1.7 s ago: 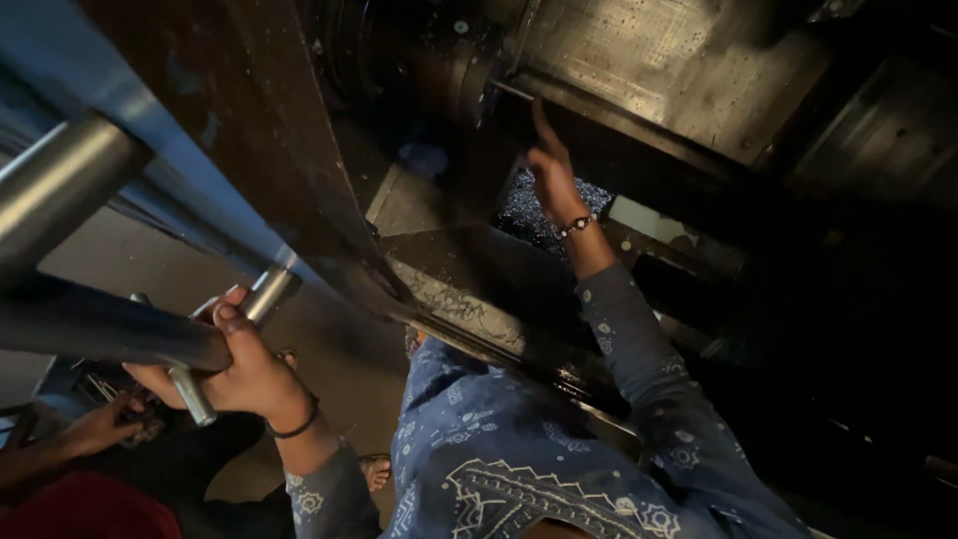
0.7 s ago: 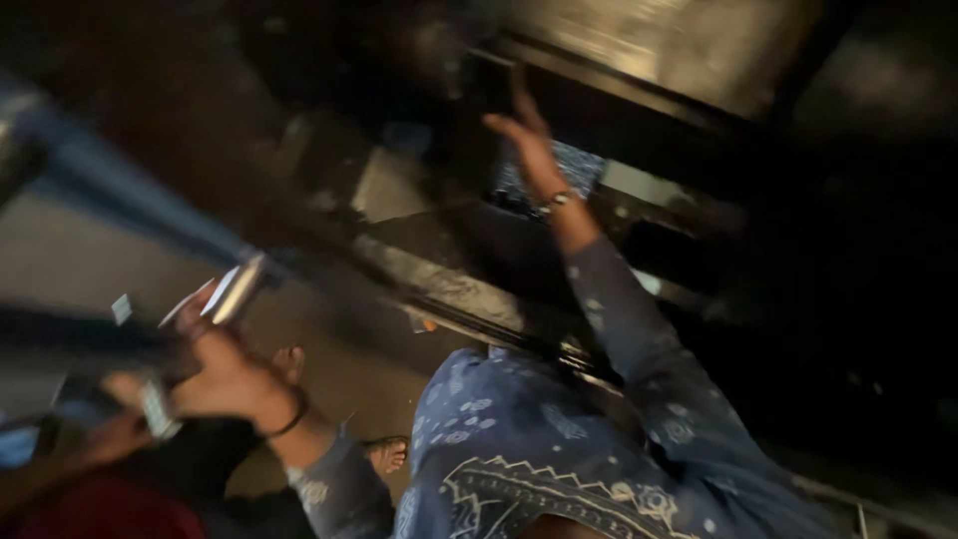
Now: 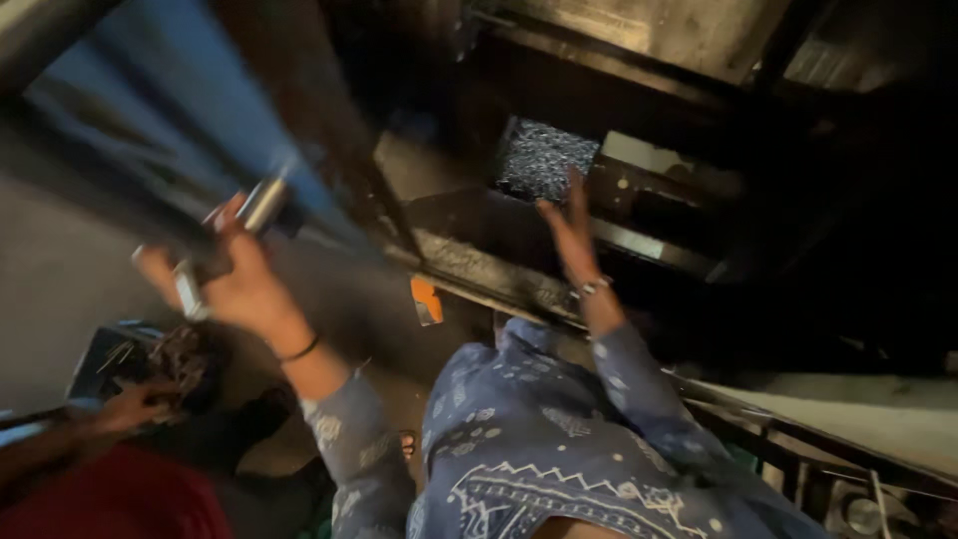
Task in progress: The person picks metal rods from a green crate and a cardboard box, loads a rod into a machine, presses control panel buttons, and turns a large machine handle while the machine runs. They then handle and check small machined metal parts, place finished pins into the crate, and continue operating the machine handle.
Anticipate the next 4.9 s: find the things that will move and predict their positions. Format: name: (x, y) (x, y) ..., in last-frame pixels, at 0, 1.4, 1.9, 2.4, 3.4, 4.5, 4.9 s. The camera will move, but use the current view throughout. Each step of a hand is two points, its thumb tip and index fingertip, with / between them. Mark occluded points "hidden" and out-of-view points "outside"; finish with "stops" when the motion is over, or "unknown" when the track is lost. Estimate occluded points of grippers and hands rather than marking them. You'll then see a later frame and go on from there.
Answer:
blue sliding machine door with steel handle: (180, 127) hidden (435, 278) (551, 324) (606, 396) stops
machined steel rod: (186, 287) hidden hidden (560, 343) outside outside outside
right hand: (540, 202)/(572, 166) outside outside outside outside outside outside

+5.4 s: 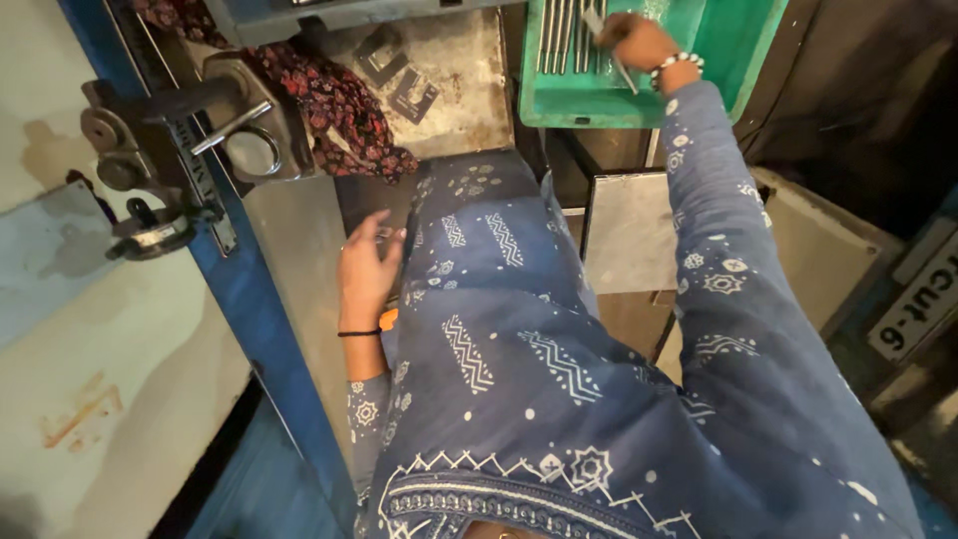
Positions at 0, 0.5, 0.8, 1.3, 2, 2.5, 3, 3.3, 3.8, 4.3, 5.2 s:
rusty blue sliding machine door: hidden hidden hidden (859, 401) (859, 401) (859, 401) (854, 440) (855, 384) (855, 402) (844, 372) (947, 340)
machined steel rod: (611, 52) (600, 34) (596, 80) hidden hidden hidden hidden hidden hidden hidden hidden
left hand: (400, 233)/(385, 212) (405, 230)/(391, 207) (410, 230)/(408, 215) (472, 316)/(474, 309) (563, 415)/(568, 412) (606, 465)/(609, 459) outside outside outside outside outside
right hand: (577, 27)/(573, 23) outside (524, 140)/(532, 119) (493, 307)/(499, 293) (556, 433)/(575, 430) (602, 493)/(604, 493) outside outside outside outside outside

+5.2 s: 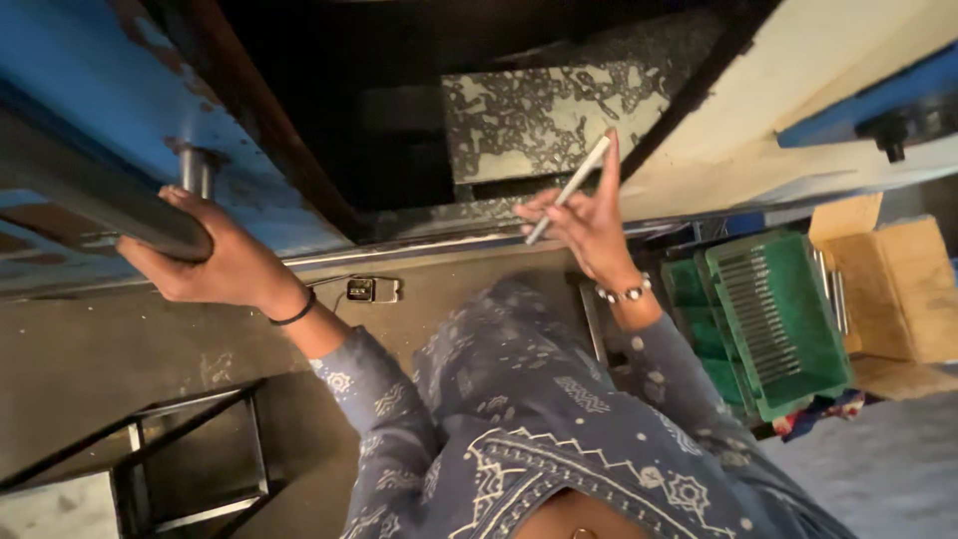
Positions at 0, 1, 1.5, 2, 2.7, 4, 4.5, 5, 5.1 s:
rusty blue sliding machine door: (135, 157) (28, 170) outside (30, 236) (64, 189) hidden hidden (249, 188) (266, 168)
machined steel rod: hidden hidden hidden hidden hidden (861, 249) outside (721, 277) (705, 295)
left hand: (165, 189)/(158, 213) (226, 232)/(219, 241) (231, 250)/(218, 264) (235, 253)/(224, 268) (227, 232)/(217, 242) unknown
right hand: (555, 206)/(610, 139) outside outside (213, 1)/(210, 1) (227, 69)/(219, 50) (853, 233)/(852, 212) outside (713, 273)/(702, 290) (694, 290)/(686, 309)

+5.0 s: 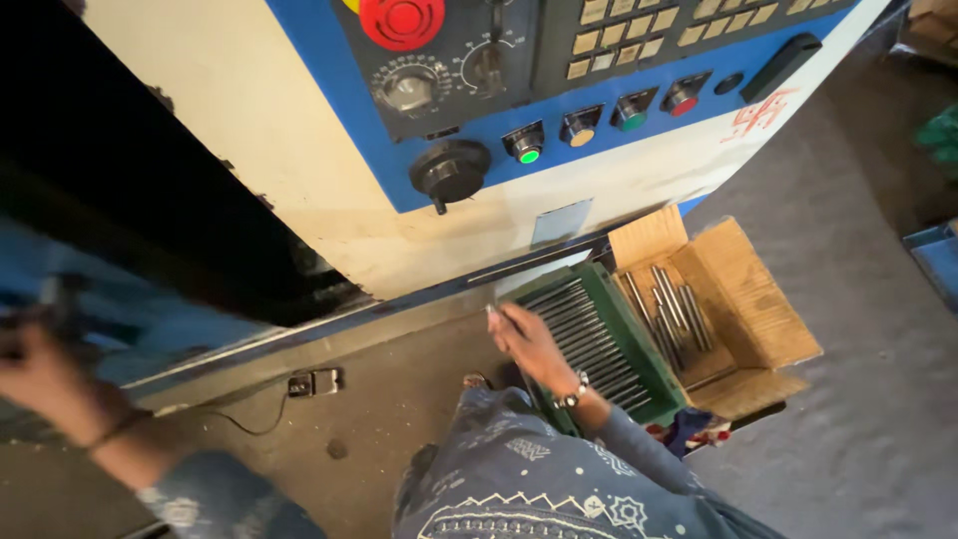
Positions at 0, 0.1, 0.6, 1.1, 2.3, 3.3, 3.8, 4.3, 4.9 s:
rusty blue sliding machine door: (97, 322) (110, 301) (195, 294) stops
machined steel rod: (506, 319) (502, 339) (453, 450) outside (583, 516) (580, 518) outside (652, 513) (579, 319)
flat metal snap gauge: hidden hidden hidden hidden (569, 508) (577, 511) (540, 482) (573, 462) hidden
left hand: (77, 301)/outside (120, 286)/(4, 302) (410, 414)/(381, 376) (548, 518)/(580, 490) (563, 496)/(575, 496) (570, 497)/(584, 492) (536, 472)/(542, 465) (584, 465)/(585, 448) outside
right hand: (491, 318)/(495, 335) (485, 336)/(489, 356) (447, 459)/(445, 439) outside (591, 526)/(585, 517) (587, 529)/(577, 512) (632, 532)/outside (650, 513)/(621, 509) (609, 281)/(584, 293)

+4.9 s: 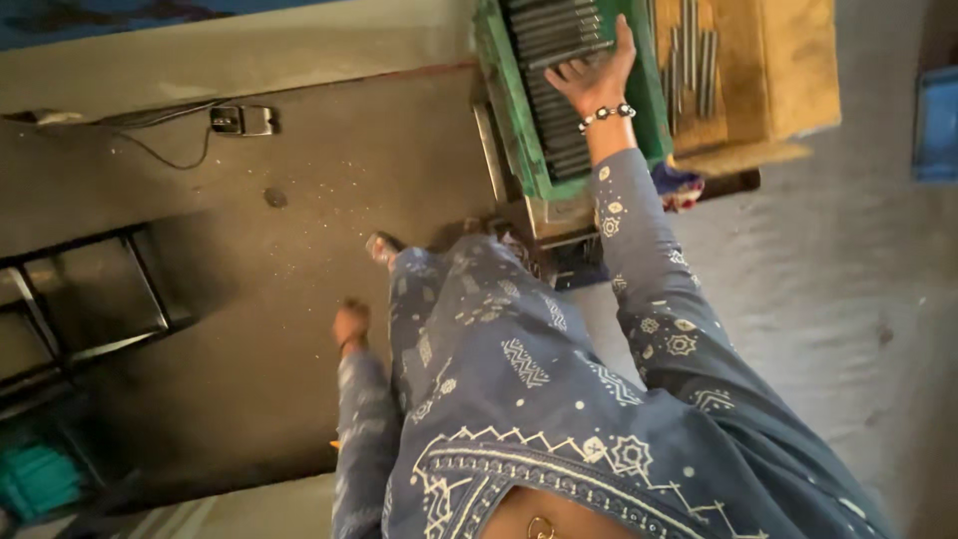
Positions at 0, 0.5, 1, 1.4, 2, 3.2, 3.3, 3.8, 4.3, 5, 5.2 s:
left hand: (365, 288)/(359, 287) (362, 328)/(359, 332) (227, 344)/(221, 341) (229, 422)/(229, 415) (21, 503)/(15, 495) outside outside outside outside outside outside
right hand: outside/(586, 26) (479, 108)/(499, 71) (266, 336)/(255, 313) (219, 411)/(213, 397) outside outside outside outside outside outside outside

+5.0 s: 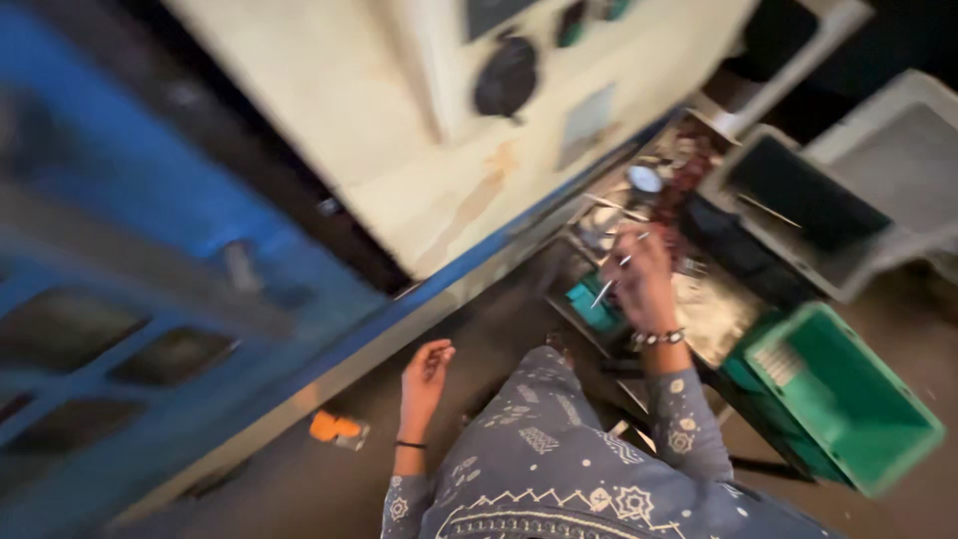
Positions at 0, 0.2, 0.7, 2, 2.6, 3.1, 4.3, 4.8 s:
blue sliding machine door with steel handle: (142, 277) (142, 277) outside (81, 249) (92, 296) (84, 308) (92, 277) (119, 260)
steel rod: (618, 269) (497, 309) (328, 284) (325, 294) (293, 295) (292, 296) (331, 295) (321, 301)
left hand: (447, 352)/(447, 343) (378, 362)/(379, 353) (266, 360)/(263, 354) (273, 282)/(263, 259) (231, 292)/(224, 268) (229, 288)/(218, 271) (300, 288)/(259, 262) (266, 286)/(247, 259)
right hand: (627, 240)/(625, 232) (492, 272)/(473, 277) (296, 299)/(250, 251) (286, 304)/(249, 269) (257, 321)/(201, 280) (260, 319)/(209, 283) (295, 309)/(275, 292) (285, 315)/(242, 284)

